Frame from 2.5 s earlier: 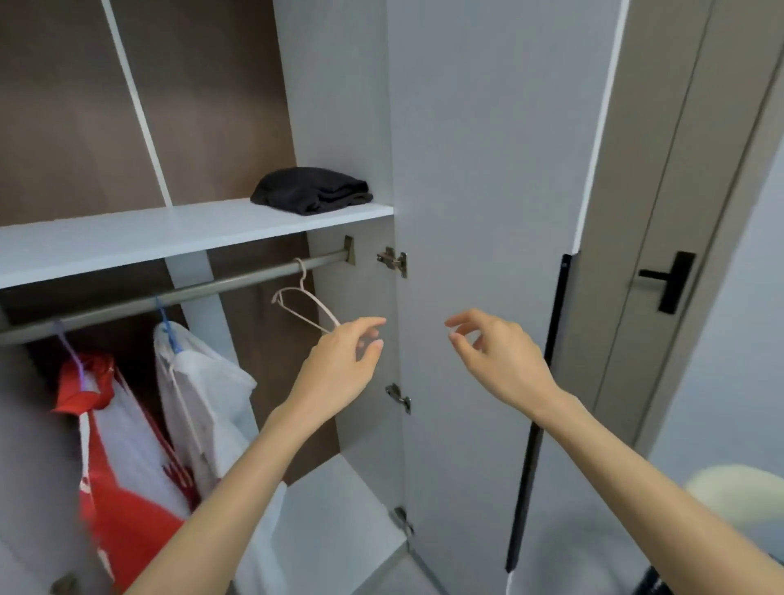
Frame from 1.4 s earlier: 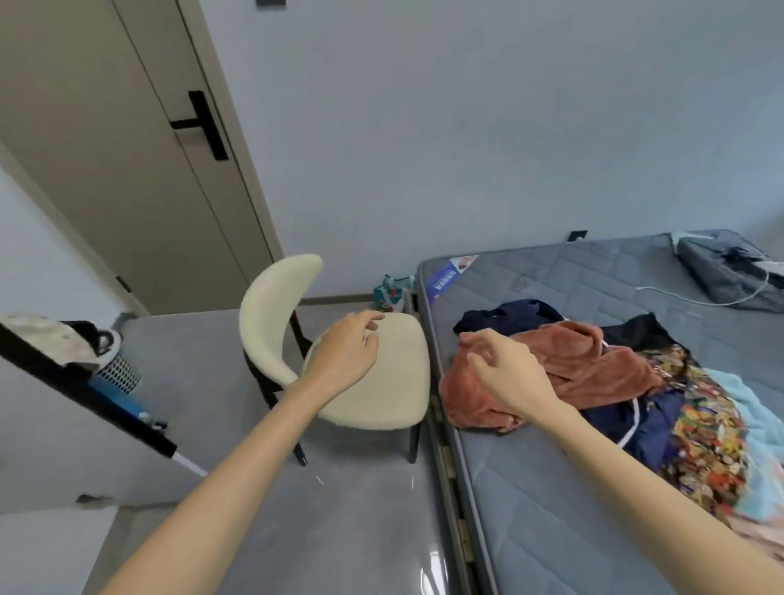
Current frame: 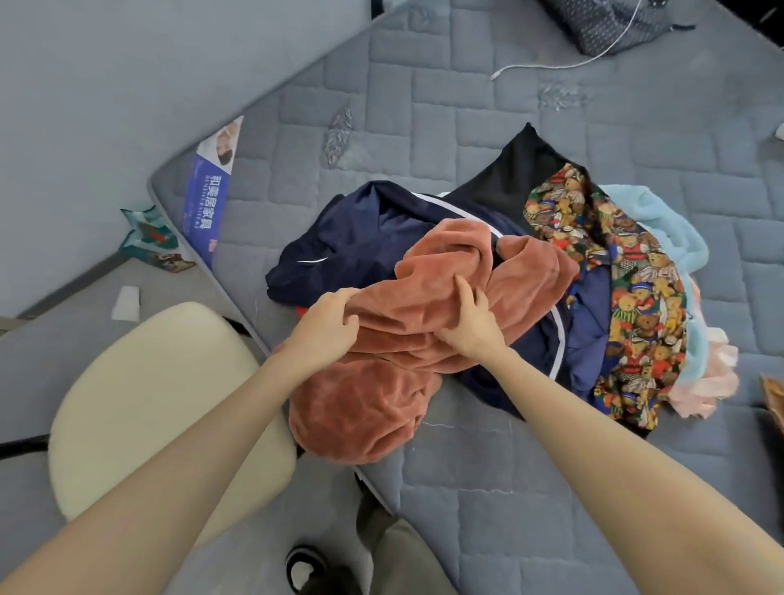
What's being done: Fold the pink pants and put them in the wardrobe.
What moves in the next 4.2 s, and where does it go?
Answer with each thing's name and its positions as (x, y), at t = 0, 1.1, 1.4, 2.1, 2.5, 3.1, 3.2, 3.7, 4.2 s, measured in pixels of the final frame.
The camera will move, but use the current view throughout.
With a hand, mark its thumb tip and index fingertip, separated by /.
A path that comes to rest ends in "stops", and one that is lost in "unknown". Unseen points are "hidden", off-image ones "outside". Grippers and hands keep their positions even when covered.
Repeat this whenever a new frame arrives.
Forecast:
pink fleece pants: (410, 321) (256, 560) outside hidden hidden hidden hidden hidden hidden
left hand: (353, 315)/(359, 289) (296, 515)/(255, 403) outside/(5, 544) unknown
right hand: (438, 328)/(458, 278) (264, 415)/(241, 371) outside/(196, 527) unknown

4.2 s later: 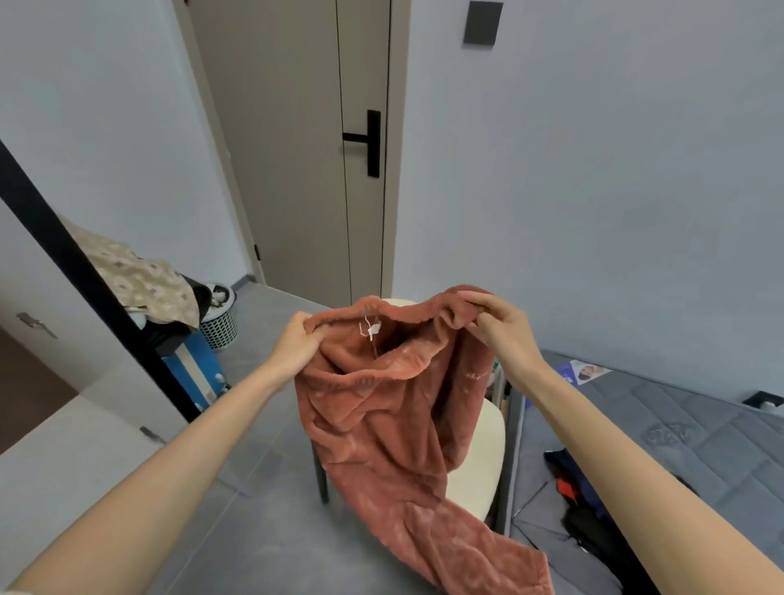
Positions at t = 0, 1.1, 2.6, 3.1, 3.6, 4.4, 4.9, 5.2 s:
pink fleece pants: (398, 423) (14, 568) outside outside outside outside outside outside
left hand: (328, 332)/(324, 326) outside outside outside outside outside outside outside
right hand: (481, 329)/(457, 302) (56, 338)/(96, 353) outside outside outside outside outside (8, 507)/outside

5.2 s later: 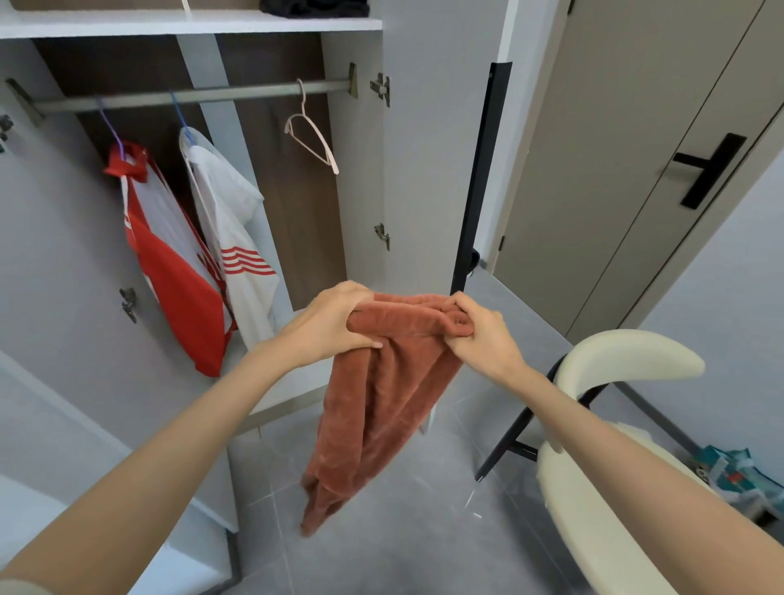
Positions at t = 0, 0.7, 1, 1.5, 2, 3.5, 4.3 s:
pink fleece pants: (377, 386) (458, 438) (561, 485) (737, 503) outside (676, 493) (662, 496)
left hand: (385, 346)/(381, 319) (440, 394)/(442, 363) (569, 418)/(570, 398) (761, 402)/(768, 377) outside (691, 457)/(676, 436) (687, 460)/(665, 437)
right hand: (453, 330)/(439, 321) (518, 400)/(510, 377) (664, 465)/(673, 468) outside outside (724, 485)/(741, 490) (703, 491)/(733, 496)

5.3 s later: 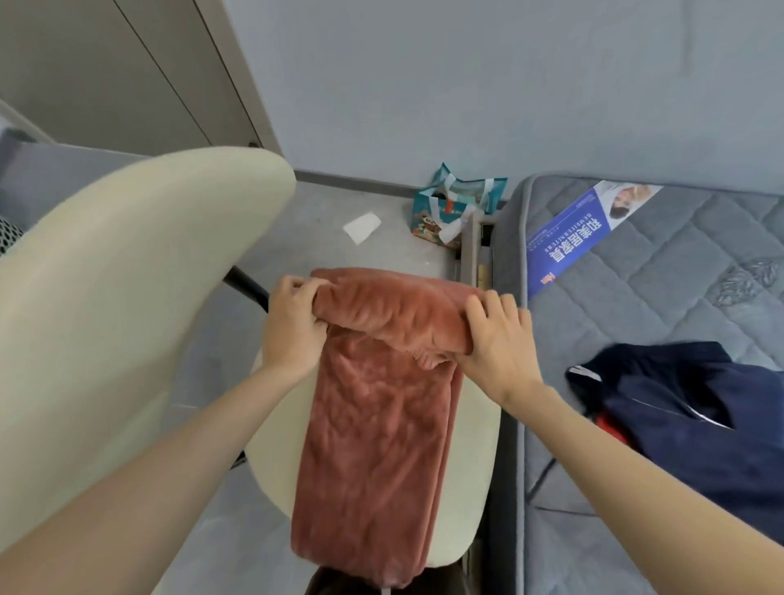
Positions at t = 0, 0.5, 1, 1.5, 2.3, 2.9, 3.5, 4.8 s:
pink fleece pants: (382, 405) (386, 405) (384, 402) (384, 389) (379, 389) (383, 361) (376, 379) (340, 454)
left hand: (318, 318)/(327, 288) (362, 318)/(338, 334) (358, 346)/(324, 321) (389, 334)/(389, 296) (347, 322)/(360, 291) (322, 333)/(366, 282) (375, 346)/(379, 308) (241, 408)/(248, 383)
right hand: (448, 351)/(474, 324) (448, 334)/(462, 352) (433, 372)/(466, 346) (405, 336)/(409, 302) (414, 354)/(428, 309) (442, 352)/(437, 316) (405, 349)/(409, 309) (347, 453)/(373, 452)

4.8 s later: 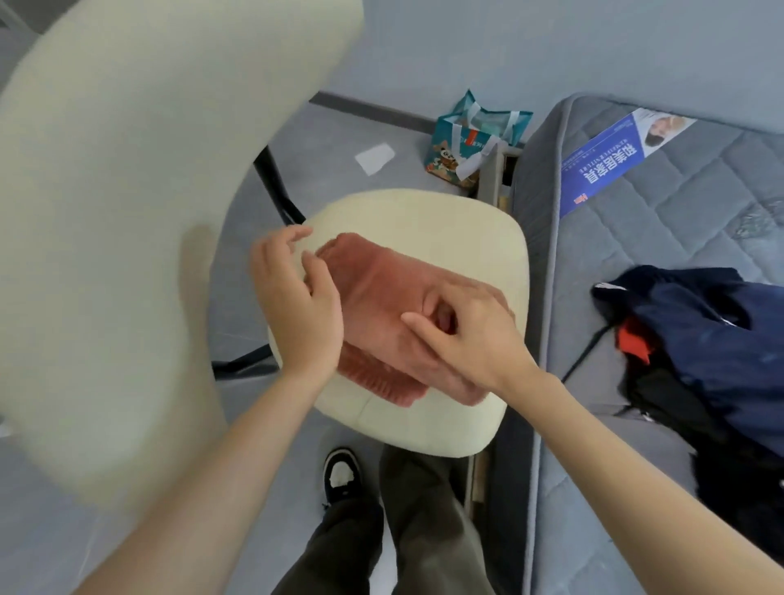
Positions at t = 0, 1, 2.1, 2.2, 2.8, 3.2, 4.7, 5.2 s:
pink fleece pants: (398, 317) (386, 364) (390, 363) (393, 365) (474, 513) hidden hidden hidden
left hand: (304, 257)/(310, 235) (359, 310)/(309, 285) (370, 347)/(308, 315) (372, 345)/(314, 314) outside/(200, 511) unknown
right hand: (408, 314)/(431, 318) (415, 360)/(461, 325) (402, 356)/(444, 310) (410, 353)/(442, 309) (563, 551)/(676, 396) unknown

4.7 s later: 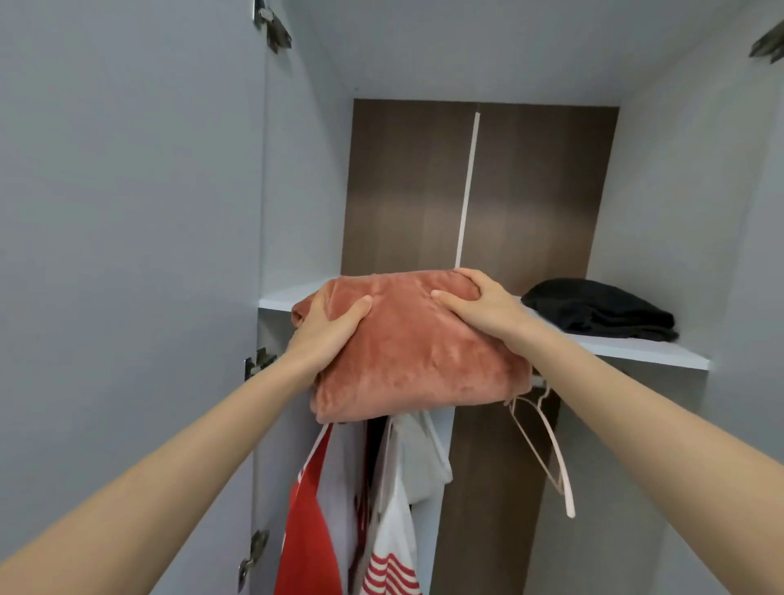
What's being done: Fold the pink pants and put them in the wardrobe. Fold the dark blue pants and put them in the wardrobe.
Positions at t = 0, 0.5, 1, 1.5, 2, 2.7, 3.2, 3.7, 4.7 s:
pink fleece pants: (410, 343) (376, 273) (341, 281) (347, 277) (338, 275) (346, 269) (346, 269) (346, 269) hidden
left hand: (372, 295)/(355, 285) (353, 224)/(329, 220) (336, 243)/(293, 236) (346, 243)/(317, 220) (364, 275)/(347, 244) (366, 243)/(363, 222) (415, 313)/(426, 298) (575, 577)/(598, 571) unknown
right hand: (432, 286)/(450, 265) (393, 225)/(403, 221) (355, 242)/(357, 236) (358, 235)/(357, 229) (362, 255)/(357, 243) (400, 249)/(391, 244) (489, 338)/(480, 333) outside unknown

